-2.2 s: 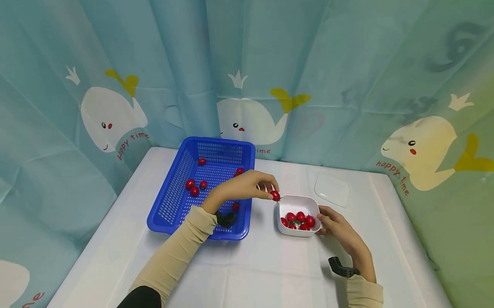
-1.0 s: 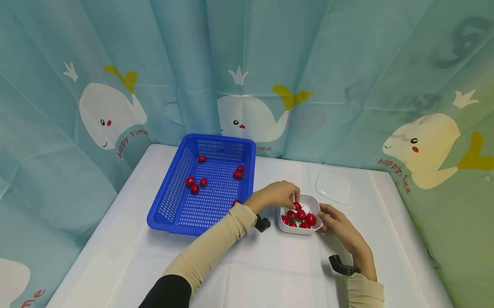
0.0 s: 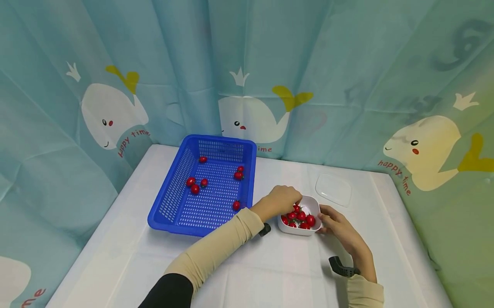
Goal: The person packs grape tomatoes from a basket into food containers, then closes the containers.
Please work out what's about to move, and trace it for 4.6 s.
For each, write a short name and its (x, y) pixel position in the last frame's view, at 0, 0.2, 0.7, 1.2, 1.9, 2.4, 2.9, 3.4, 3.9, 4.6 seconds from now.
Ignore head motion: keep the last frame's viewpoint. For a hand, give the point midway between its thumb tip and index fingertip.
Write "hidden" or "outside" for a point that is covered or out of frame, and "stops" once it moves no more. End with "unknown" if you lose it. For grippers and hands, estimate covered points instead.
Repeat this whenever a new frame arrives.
left hand: (295, 209) (294, 208) (298, 207) (291, 175) (252, 159) (242, 172) (241, 177) (240, 179) (238, 175) (241, 170)

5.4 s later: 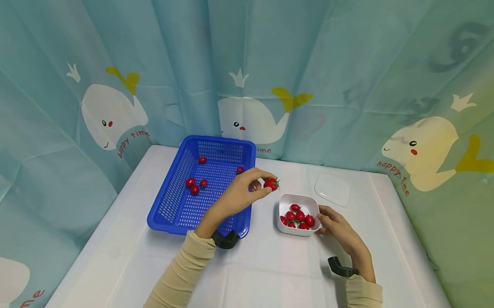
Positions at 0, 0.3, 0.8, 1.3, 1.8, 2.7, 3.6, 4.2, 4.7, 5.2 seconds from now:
red grape tomato: (271, 184) (282, 193) (304, 212) (302, 216) (303, 215) (305, 207) stops
left hand: (274, 186) (284, 192) (306, 214) (310, 219) (307, 219) (303, 208) (303, 210) (305, 208) (308, 218) (283, 207)

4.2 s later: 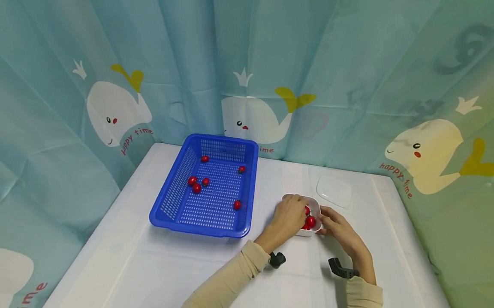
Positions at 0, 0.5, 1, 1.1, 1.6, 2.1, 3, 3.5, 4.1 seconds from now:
left hand: (306, 209) (309, 218) (284, 207) (278, 205) (255, 200) (241, 200) (237, 206) (236, 206) (237, 199)

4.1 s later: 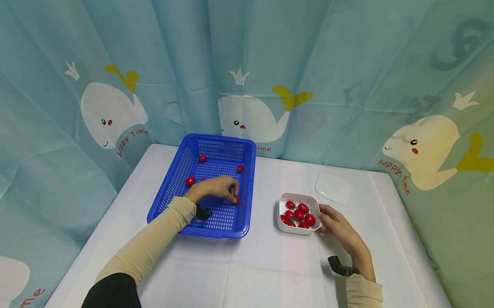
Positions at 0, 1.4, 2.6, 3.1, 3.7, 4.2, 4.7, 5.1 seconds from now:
red grape tomato: (236, 201) (257, 189) (296, 212) (294, 206) (295, 207) hidden hidden hidden
left hand: (235, 199) (253, 189) (301, 214) (293, 207) (296, 210) (295, 209) (296, 212) (300, 215)

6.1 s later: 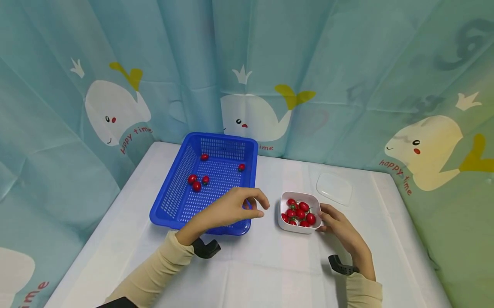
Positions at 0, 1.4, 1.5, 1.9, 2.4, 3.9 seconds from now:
red grape tomato: hidden (197, 187) (197, 187) (197, 187) (199, 188) (231, 167)
left hand: (265, 212) (201, 186) (200, 186) (198, 186) (198, 189) (232, 169)

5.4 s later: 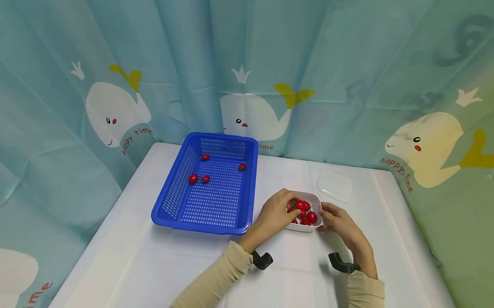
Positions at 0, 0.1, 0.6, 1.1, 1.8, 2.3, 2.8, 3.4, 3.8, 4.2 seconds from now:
red grape tomato: (300, 205) (300, 206) (303, 214) stops
left hand: (301, 206) (302, 207) (304, 214) (301, 214) (300, 213) (306, 213) (285, 176) (254, 151) (245, 153) (242, 158)

